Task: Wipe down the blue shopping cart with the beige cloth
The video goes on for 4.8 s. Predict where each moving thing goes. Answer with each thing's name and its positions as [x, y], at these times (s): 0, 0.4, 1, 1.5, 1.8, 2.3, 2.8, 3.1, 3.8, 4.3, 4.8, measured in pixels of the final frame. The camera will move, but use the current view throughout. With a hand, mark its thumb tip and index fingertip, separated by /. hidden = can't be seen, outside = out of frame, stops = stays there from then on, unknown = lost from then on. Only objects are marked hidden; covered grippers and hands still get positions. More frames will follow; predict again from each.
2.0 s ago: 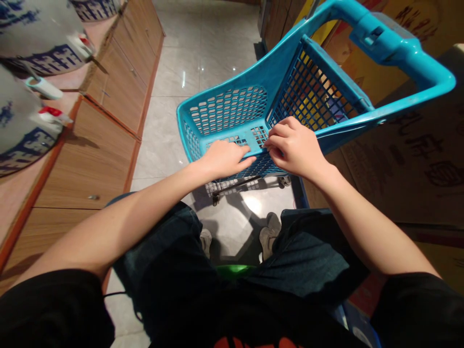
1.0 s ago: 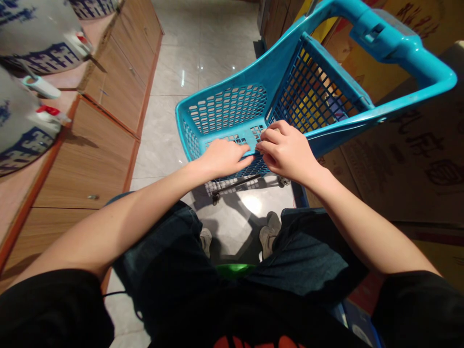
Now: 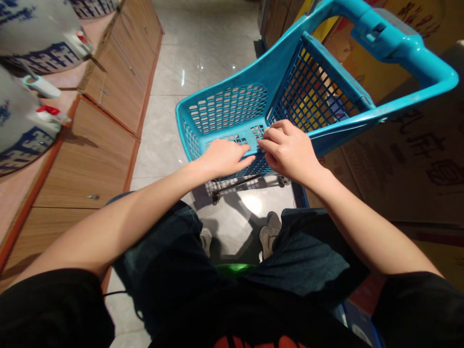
beige cloth: [267, 131] [273, 128] [283, 124] [285, 123] [300, 116] [307, 112] [315, 110] [289, 122] [313, 111] [304, 114] [296, 118]
right hand: [266, 149]/[257, 150] [276, 145]/[264, 146] [281, 147]/[267, 146] [284, 146]/[269, 146] [297, 140]/[280, 136] [302, 139]/[286, 134] [310, 134]/[292, 130] [291, 146]/[274, 143] [308, 135]/[290, 129] [299, 138]/[283, 135] [293, 142]/[275, 137]

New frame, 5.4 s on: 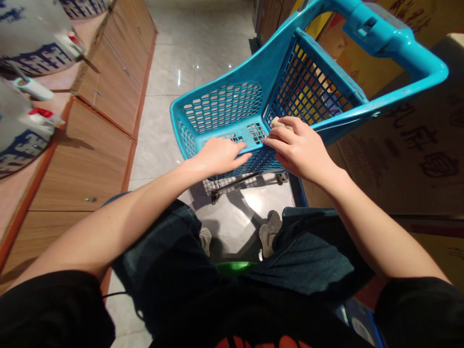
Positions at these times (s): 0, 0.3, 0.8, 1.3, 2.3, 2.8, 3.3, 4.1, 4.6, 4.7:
beige cloth: [277, 123] [288, 117] [288, 116] [289, 115] [277, 122] [274, 123] stops
right hand: [280, 147]/[261, 144] [286, 140]/[270, 136] [285, 141]/[270, 137] [286, 139]/[272, 137] [278, 146]/[260, 142] [275, 148]/[258, 144] [276, 146]/[259, 144] [272, 149]/[256, 146] stops

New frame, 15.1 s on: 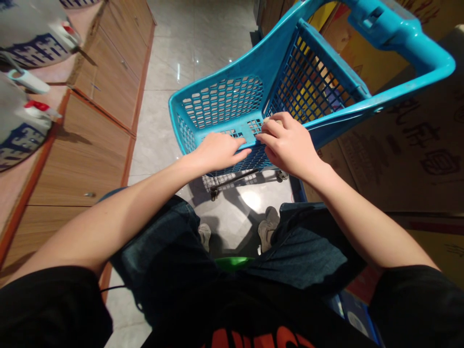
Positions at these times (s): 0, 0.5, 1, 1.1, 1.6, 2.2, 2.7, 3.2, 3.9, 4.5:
beige cloth: [267, 121] [265, 123] [266, 121] [276, 118] [275, 118] [292, 115] [309, 111] [288, 118] [295, 124] [285, 124]
right hand: [266, 145]/[254, 141] [266, 146]/[252, 143] [268, 144]/[254, 143] [273, 139]/[260, 139] [271, 138]/[262, 140] [282, 127]/[273, 128] [296, 139]/[281, 134] [281, 144]/[267, 137] [295, 141]/[287, 120] [281, 148]/[267, 143]

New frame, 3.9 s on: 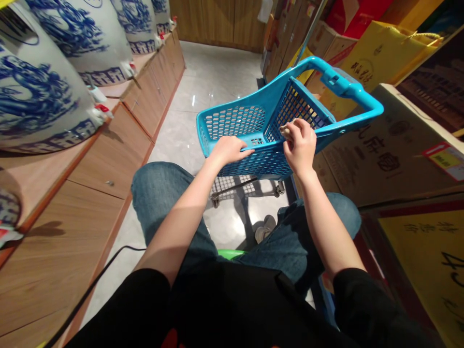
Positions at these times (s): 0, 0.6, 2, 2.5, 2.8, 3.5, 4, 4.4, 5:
beige cloth: [286, 130] [279, 130] [283, 128] [279, 129] [286, 131] [273, 132] [273, 132] [274, 132] [286, 128]
right hand: [286, 142]/[280, 128] [276, 147]/[266, 143] [278, 146]/[270, 143] [277, 147]/[267, 144] [288, 141]/[278, 135] [272, 150]/[262, 146] [274, 149]/[264, 146] [274, 149]/[264, 146] [285, 144]/[275, 140]

